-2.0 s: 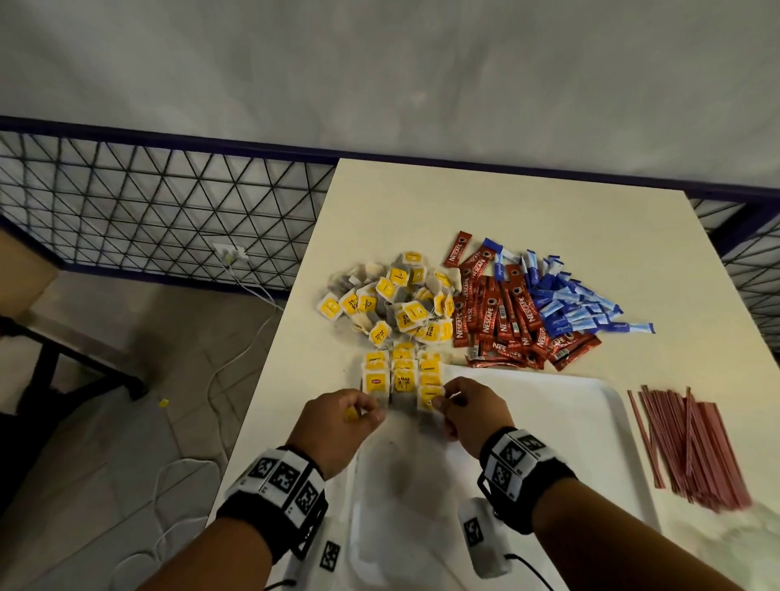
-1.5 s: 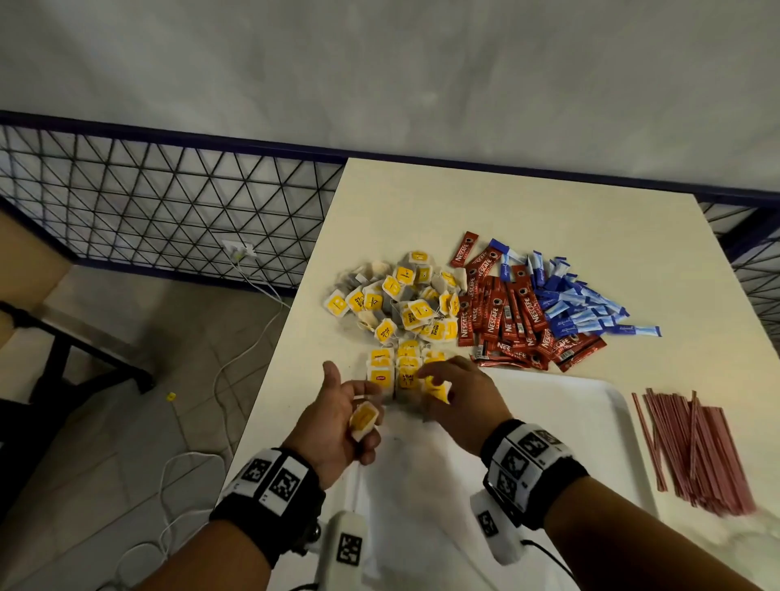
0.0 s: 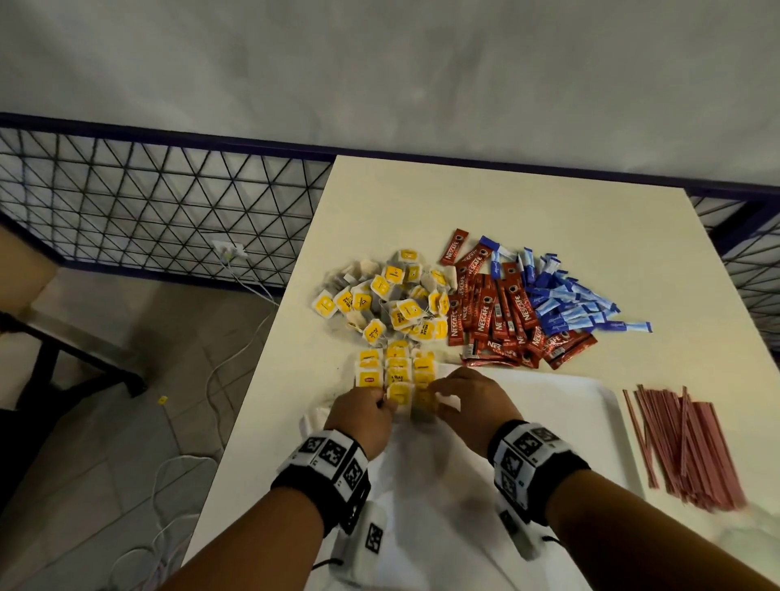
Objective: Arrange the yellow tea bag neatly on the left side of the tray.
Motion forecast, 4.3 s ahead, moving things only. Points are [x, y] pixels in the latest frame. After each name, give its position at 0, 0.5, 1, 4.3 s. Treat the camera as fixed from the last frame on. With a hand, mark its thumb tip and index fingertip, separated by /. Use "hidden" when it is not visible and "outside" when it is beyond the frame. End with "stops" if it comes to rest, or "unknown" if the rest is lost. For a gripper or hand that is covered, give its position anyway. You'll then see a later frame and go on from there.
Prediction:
yellow-tagged tea bag: [314, 422] [319, 424] [324, 426] [368, 404]
left hand: [392, 395]/[386, 412] [381, 391]/[372, 393] [329, 430]/[312, 423] unknown

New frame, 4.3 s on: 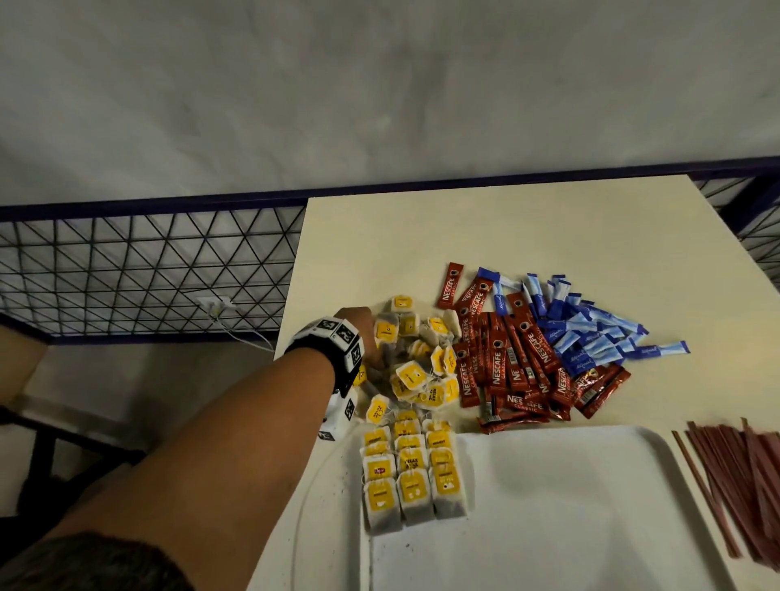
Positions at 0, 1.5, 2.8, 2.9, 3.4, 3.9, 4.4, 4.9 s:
bunch of yellow tea bags: hidden hidden [321, 574] [320, 566] [337, 548] [368, 551] [375, 522] [384, 527]
yellow-tagged tea bag: hidden hidden [472, 532] [466, 545] [451, 515] [450, 563] stops
yellow-tagged tea bag: hidden hidden hidden hidden hidden [383, 539] [409, 516] [418, 521]

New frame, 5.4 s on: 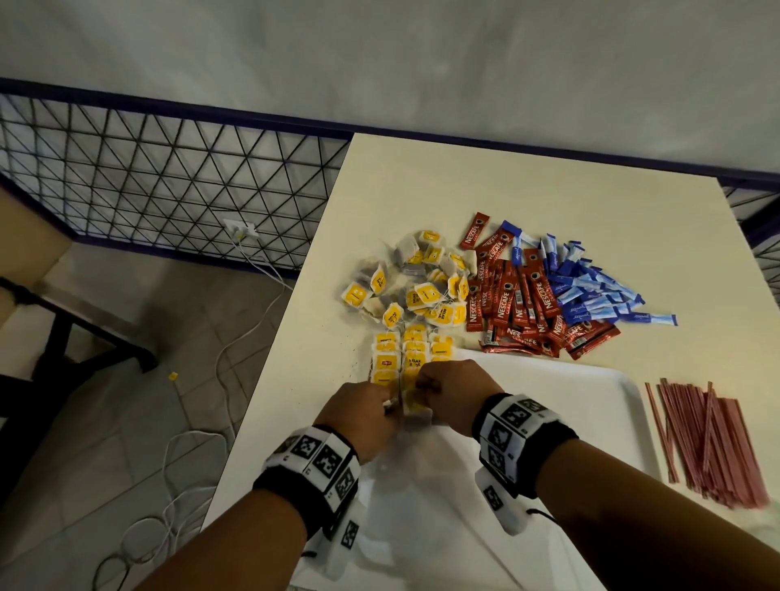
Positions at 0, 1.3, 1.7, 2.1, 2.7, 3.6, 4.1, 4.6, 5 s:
bunch of yellow tea bags: [389, 405] [357, 413] [365, 416] hidden hidden [381, 390] [396, 388] [410, 385] [423, 422]
yellow-tagged tea bag: hidden [385, 423] [383, 426] [388, 404] [388, 406] [388, 402] stops
yellow-tagged tea bag: hidden hidden hidden hidden hidden [392, 392] [424, 361] [441, 385] [449, 415]
left hand: [396, 409]/[391, 413] [378, 420]/[378, 423] [386, 423]/[371, 426] [386, 389]/[375, 388] [404, 419]/[400, 389] [357, 327]/[415, 363] [395, 344]/[389, 372] [449, 388]/[434, 397] [463, 434]/[461, 429]
right hand: [429, 390]/[417, 392] [398, 420]/[391, 414] [415, 411]/[410, 412] [448, 411]/[440, 400] [434, 419]/[426, 397] [386, 425]/[381, 377] [435, 345]/[426, 337] [437, 365]/[438, 367] [449, 406]/[448, 405]

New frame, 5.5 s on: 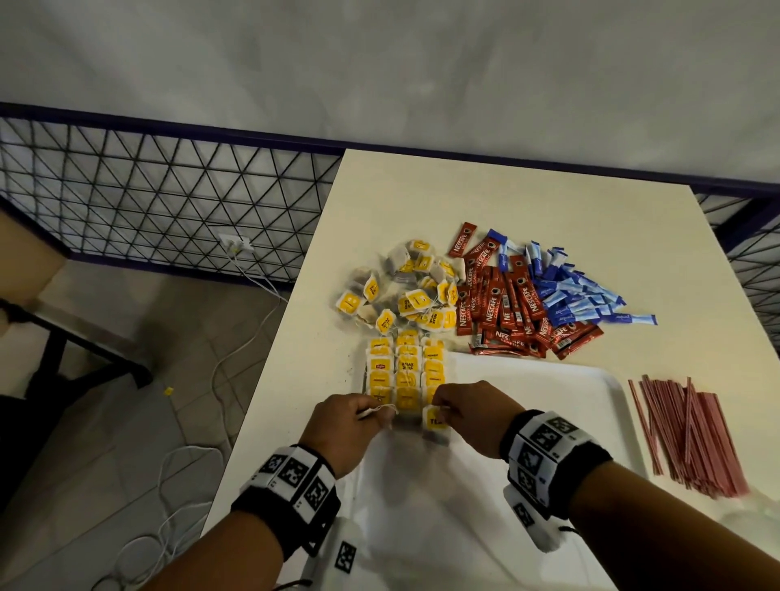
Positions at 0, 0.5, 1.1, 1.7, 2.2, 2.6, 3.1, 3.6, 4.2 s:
bunch of yellow tea bags: [372, 412] [368, 407] [396, 429] hidden hidden hidden hidden hidden hidden
yellow-tagged tea bag: hidden hidden hidden [406, 385] [408, 406] [410, 412] [408, 419] stops
left hand: [392, 405]/[386, 410] [388, 397]/[387, 411] [399, 361]/[422, 422] [418, 392]/[407, 395] [412, 416]/[395, 429] [404, 416]/[397, 432] [385, 359]/[386, 386] [371, 340]/[403, 352] [415, 406]/[385, 389]
right hand: [439, 407]/[433, 408] [427, 433]/[426, 406] [404, 391]/[397, 388] [413, 372]/[410, 374] [434, 395]/[430, 389] [440, 426]/[426, 412] [432, 404]/[427, 395] [399, 385]/[394, 380] [400, 376]/[419, 392]

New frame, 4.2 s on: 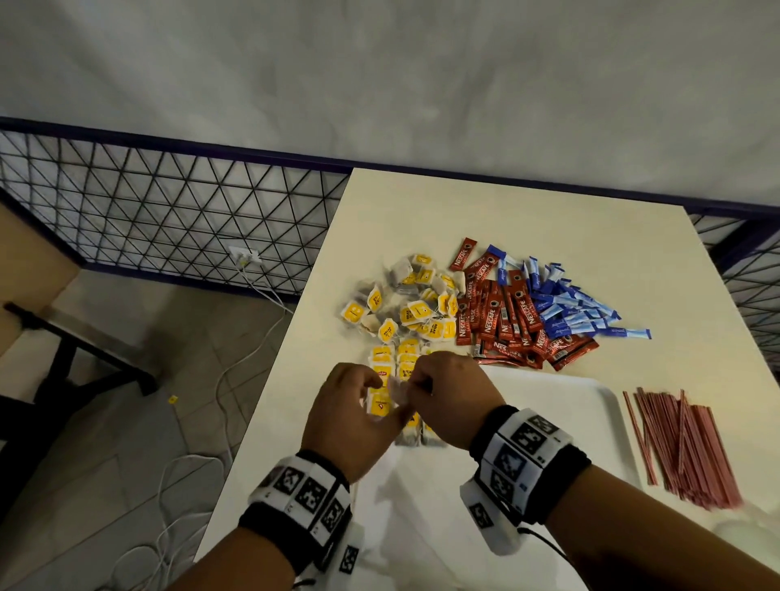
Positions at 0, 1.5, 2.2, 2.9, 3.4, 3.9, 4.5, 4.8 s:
yellow-tagged tea bag: [397, 392] [379, 417] stops
bunch of yellow tea bags: hidden [429, 321] [429, 321] hidden hidden hidden [474, 371] [491, 383]
left hand: [414, 408]/[386, 392] [383, 435]/[389, 417] unknown
right hand: [401, 379]/[418, 395] [437, 433]/[424, 420] unknown

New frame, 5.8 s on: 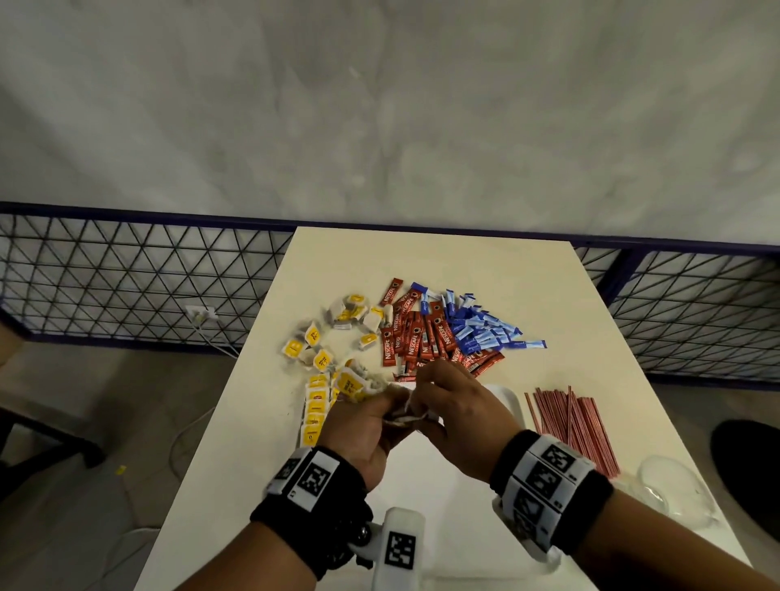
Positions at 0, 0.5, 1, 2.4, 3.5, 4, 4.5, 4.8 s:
bunch of yellow tea bags: [358, 384] [349, 378] [296, 371] [248, 433] [259, 433] [300, 408] [256, 431] [242, 435]
yellow-tagged tea bag: [408, 414] [406, 402] [413, 397] [359, 444] [360, 446] [360, 446] hidden hidden
yellow-tagged tea bag: hidden hidden hidden hidden [413, 430] [380, 396] [335, 448] [336, 454]
left hand: [406, 394]/[404, 379] [398, 381]/[394, 367] [334, 368]/[327, 356] [283, 445]/[271, 418] [294, 446]/[283, 429] [332, 427]/[318, 413] [290, 451]/[275, 424] [275, 456]/[265, 421]
right hand: [415, 427]/[417, 416] [412, 399]/[410, 394] [418, 398]/[403, 374] [366, 434]/[366, 425] [406, 429]/[410, 421] [380, 394]/[386, 393] [333, 446]/[333, 442] [348, 442]/[340, 445]

